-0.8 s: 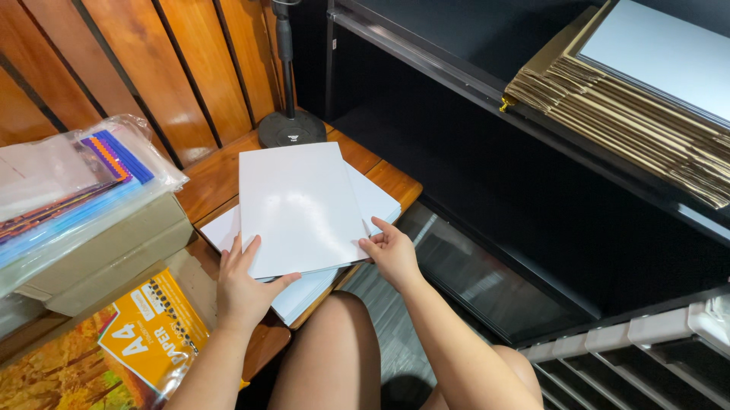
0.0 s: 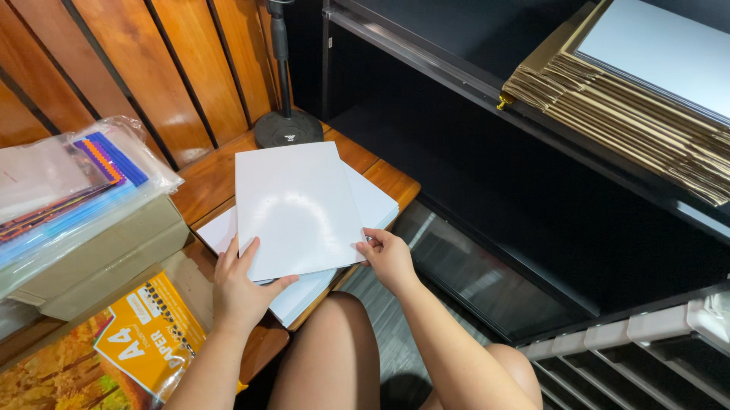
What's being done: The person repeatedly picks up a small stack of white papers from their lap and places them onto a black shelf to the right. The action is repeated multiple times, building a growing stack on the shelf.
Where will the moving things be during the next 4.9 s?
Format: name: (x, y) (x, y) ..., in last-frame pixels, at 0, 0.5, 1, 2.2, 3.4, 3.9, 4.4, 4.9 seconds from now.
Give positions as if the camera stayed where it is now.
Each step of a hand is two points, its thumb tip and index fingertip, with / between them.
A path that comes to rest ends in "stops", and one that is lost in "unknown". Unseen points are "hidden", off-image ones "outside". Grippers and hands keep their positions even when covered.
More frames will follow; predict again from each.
glossy white paper sheet: (297, 208) (297, 209) (296, 208) (298, 207) (365, 149) (550, 43) (724, 25) outside
left hand: (297, 282)/(255, 243) (299, 283)/(256, 243) (300, 280)/(257, 241) (296, 277)/(253, 240) (331, 244)/(291, 180) (485, 123)/(442, 53) (645, 70)/(604, 4) (667, 68)/(635, 7)
right hand: (359, 245)/(365, 233) (359, 245)/(365, 234) (358, 245)/(364, 236) (358, 239)/(358, 224) (458, 203)/(451, 176) (661, 124)/(663, 94) outside outside

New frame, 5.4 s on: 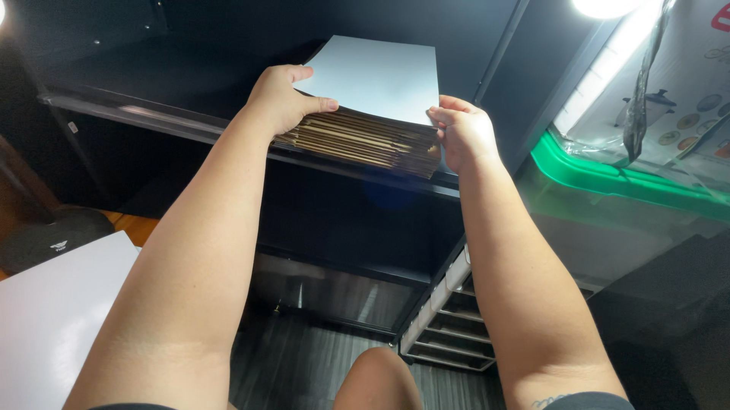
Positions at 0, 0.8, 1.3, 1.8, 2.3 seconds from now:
left hand: (338, 106)/(307, 70) (338, 106)/(307, 72) (336, 103)/(310, 75) (338, 103)/(309, 78) (293, 96)/(294, 90)
right hand: (430, 110)/(435, 99) (429, 111)/(433, 104) (432, 111)/(438, 105) (431, 110)/(435, 106) (430, 126)/(432, 126)

